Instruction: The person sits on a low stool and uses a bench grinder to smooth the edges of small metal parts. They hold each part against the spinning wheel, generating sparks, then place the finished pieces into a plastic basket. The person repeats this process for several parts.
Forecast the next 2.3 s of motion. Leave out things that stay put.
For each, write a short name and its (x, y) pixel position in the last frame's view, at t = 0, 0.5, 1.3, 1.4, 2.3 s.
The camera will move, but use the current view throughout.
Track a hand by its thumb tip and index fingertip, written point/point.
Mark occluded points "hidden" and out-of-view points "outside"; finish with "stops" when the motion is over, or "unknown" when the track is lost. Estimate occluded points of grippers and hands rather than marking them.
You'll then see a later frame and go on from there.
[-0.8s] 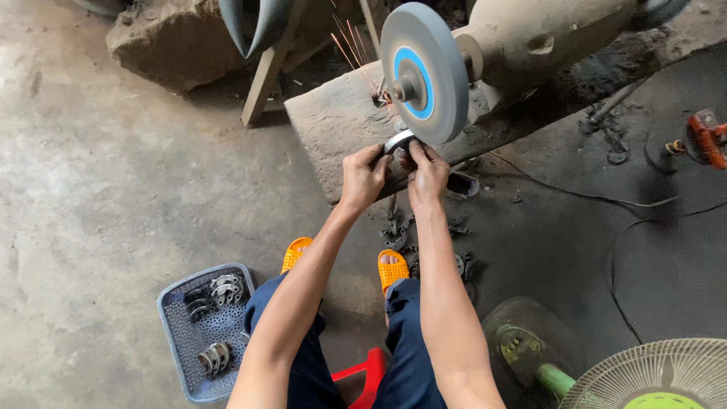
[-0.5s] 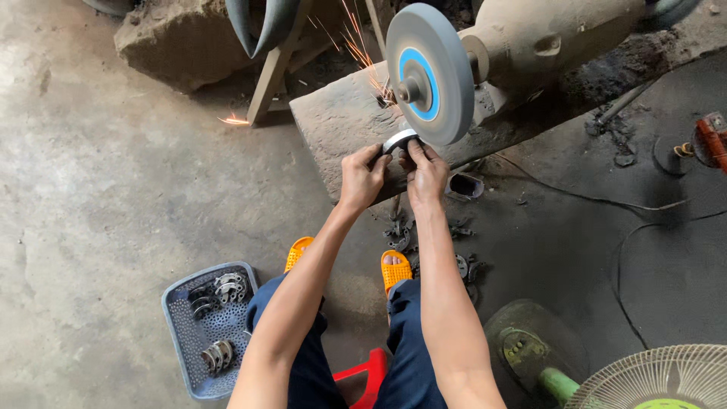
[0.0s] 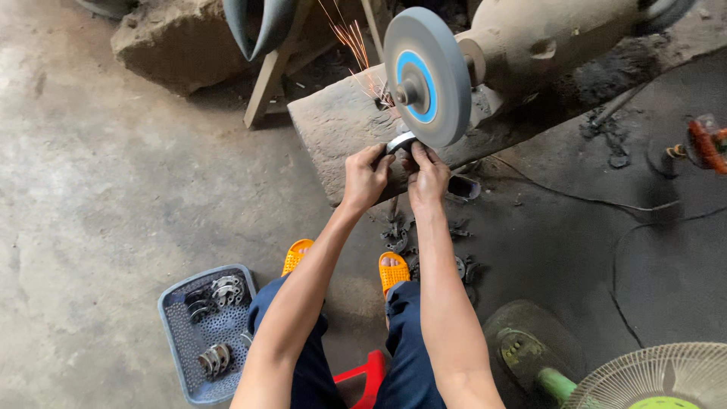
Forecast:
curved metal part: (401, 141) (382, 143) (403, 143) (406, 142) (410, 147)
left hand: (393, 156)/(391, 145) (369, 160)/(367, 151) (396, 158)/(394, 154) (400, 156)/(398, 151) (407, 161)/(402, 157)
right hand: (414, 143)/(415, 145) (392, 146)/(393, 146) (417, 145)/(416, 146) (419, 146)/(419, 147) (428, 144)/(428, 145)

